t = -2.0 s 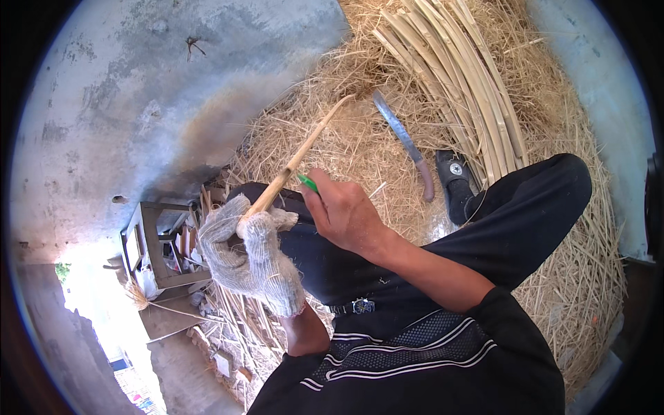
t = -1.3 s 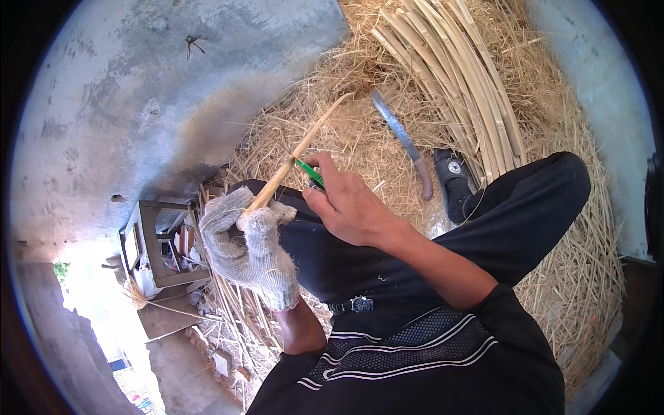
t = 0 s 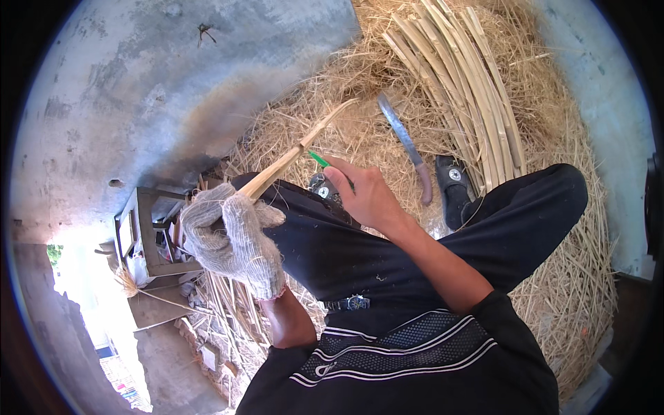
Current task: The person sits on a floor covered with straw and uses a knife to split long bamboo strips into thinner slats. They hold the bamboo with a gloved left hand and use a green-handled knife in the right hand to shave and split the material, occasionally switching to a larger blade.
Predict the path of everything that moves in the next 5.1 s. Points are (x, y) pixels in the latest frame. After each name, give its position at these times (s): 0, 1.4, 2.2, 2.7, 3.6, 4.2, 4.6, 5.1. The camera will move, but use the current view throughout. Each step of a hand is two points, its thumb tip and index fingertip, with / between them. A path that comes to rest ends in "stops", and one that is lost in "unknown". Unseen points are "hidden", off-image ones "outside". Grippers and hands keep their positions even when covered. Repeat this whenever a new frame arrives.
long bamboo strip: (296, 151) (294, 150) (269, 135) (216, 168) (261, 106) (256, 183) (257, 197) (260, 212)
green utility knife: (324, 164) (329, 139) (301, 163) (328, 127) (385, 117) (392, 118) (333, 189) (327, 180)
left hand: (233, 196)/(221, 196) (207, 174)/(207, 186) (89, 144)/(131, 185) unknown
right hand: (324, 177)/(320, 162) (333, 144)/(334, 152) (306, 177)/(314, 180) (335, 151)/(334, 165) (391, 135)/(375, 152) (388, 142)/(377, 159) (337, 201)/(348, 206) (329, 200)/(339, 200)

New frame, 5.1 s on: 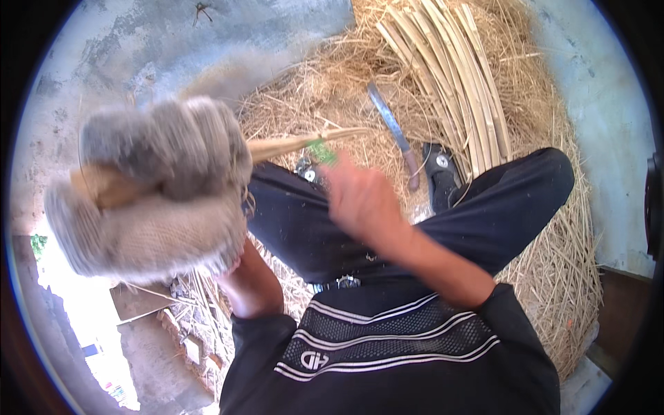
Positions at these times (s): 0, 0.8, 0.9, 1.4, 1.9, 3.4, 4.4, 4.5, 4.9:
long bamboo strip: (282, 144) (305, 133) (323, 127) (315, 146) (311, 122) (290, 110) (293, 79) (300, 77) (309, 81)
green utility knife: (324, 154) (327, 162) (363, 147) (358, 140) (367, 132) (371, 129) (368, 124) (369, 120) (373, 122)
left hand: (57, 194)/(144, 199) (95, 255)/(171, 234) (101, 223)/(187, 205) (77, 242)/(186, 200) (70, 157)/(160, 139) (82, 142)/(101, 160) (122, 26)/(142, 46) (112, 19)/(139, 53) (126, 26)/(146, 65)
right hand: (325, 173)/(335, 174) (338, 180)/(342, 179) (352, 167)/(359, 169) (355, 161)/(365, 163) (365, 138)/(365, 151) (367, 133)/(373, 136) (366, 131)/(373, 131) (368, 128)/(374, 127) (376, 122)/(379, 115)

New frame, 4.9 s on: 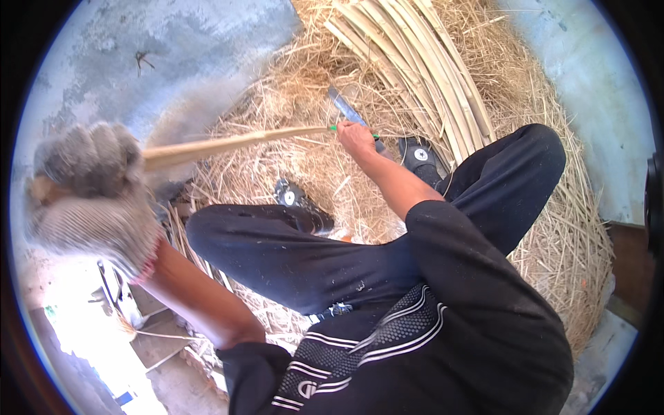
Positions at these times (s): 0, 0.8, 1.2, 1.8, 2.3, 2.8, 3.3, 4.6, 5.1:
long bamboo strip: (228, 143) (237, 150) (225, 154) (159, 130) (185, 115) (222, 96) (216, 111) (199, 155) (223, 73)
green utility knife: (339, 129) (346, 135) (345, 148) (387, 190) stops
large knife with wooden handle: (355, 118) (355, 118) (355, 118) (363, 133) (405, 156) (350, 139) (357, 145) (363, 162) (360, 95)
left hand: (42, 173)/(73, 199) (56, 204)/(80, 229) (56, 232)/(81, 243) unknown
right hand: (344, 127)/(345, 118) (345, 140)/(351, 135) (343, 155)/(351, 154) (384, 165)/(392, 152) (445, 174)/(460, 172) (372, 165)/(382, 160) (377, 166)/(389, 165) (376, 181)/(388, 181) (366, 131)/(379, 137)

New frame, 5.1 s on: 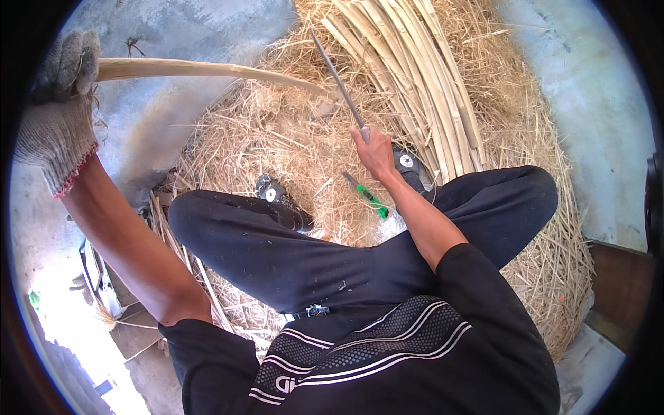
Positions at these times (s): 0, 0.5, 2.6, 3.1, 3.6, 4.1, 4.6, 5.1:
long bamboo strip: (207, 70) hidden hidden (231, 68) (234, 66) (227, 76) (222, 90) hidden
large knife with wooden handle: (349, 101) (356, 123) (341, 138) (374, 133) (387, 137) (389, 134) (379, 139) (362, 161)
right hand: (352, 135)/(364, 142) (358, 146)/(369, 150) (345, 141)/(355, 151) (359, 141)/(369, 151) (362, 142)/(365, 156) (365, 151)/(376, 156) (363, 156)/(370, 162) (355, 183)/(362, 180)

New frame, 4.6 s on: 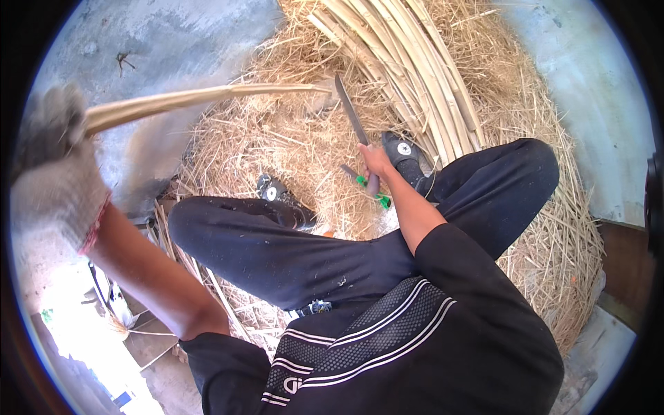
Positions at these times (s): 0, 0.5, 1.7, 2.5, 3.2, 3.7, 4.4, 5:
long bamboo strip: (205, 94) hidden (115, 113) (218, 122) (220, 128) (220, 137) (237, 136) (225, 135)
green utility knife: (367, 186) (371, 192) (371, 77) (272, 125) (267, 156) (258, 181) (237, 203) (236, 181)
large knife with wooden handle: (357, 124) (348, 139) stops
right hand: (361, 148)/(368, 154) (355, 176)/(362, 172) (366, 82)/(368, 75) (309, 139)/(277, 156) (293, 170)/(296, 184) (267, 203)/(276, 180) (245, 213)/(259, 199) (248, 202)/(266, 189)

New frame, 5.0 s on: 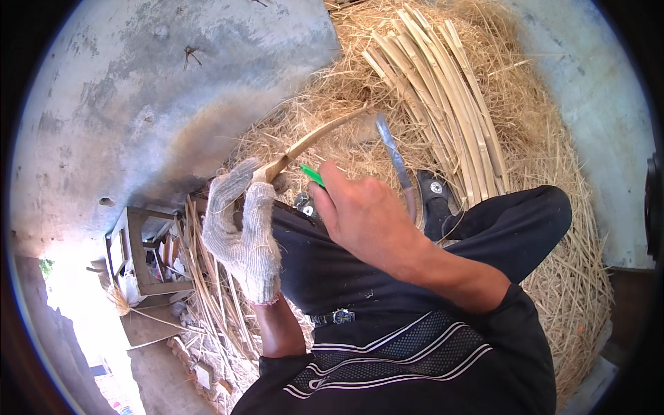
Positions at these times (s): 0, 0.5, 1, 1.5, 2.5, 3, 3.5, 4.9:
long bamboo strip: (309, 139) (315, 141) (317, 139) (319, 142) (312, 131) (323, 145) (331, 147) (342, 141)
green utility knife: (313, 176) (347, 153) (353, 149) (339, 169) (386, 147) (334, 175) (355, 170) (325, 187)
left hand: (267, 184)/(255, 172) (266, 182)/(260, 166) (257, 182)/(249, 160) (269, 177)/(248, 165) (242, 165)/(231, 150) (281, 182)/(266, 162) (281, 187)/(264, 163) (297, 180)/(269, 156)
right hand: (314, 198)/(329, 192) (341, 176)/(353, 174) (352, 155)/(365, 155) (336, 189)/(341, 174) (385, 158)/(392, 168) (336, 192)/(350, 192) (354, 179)/(365, 179) (333, 201)/(350, 198)

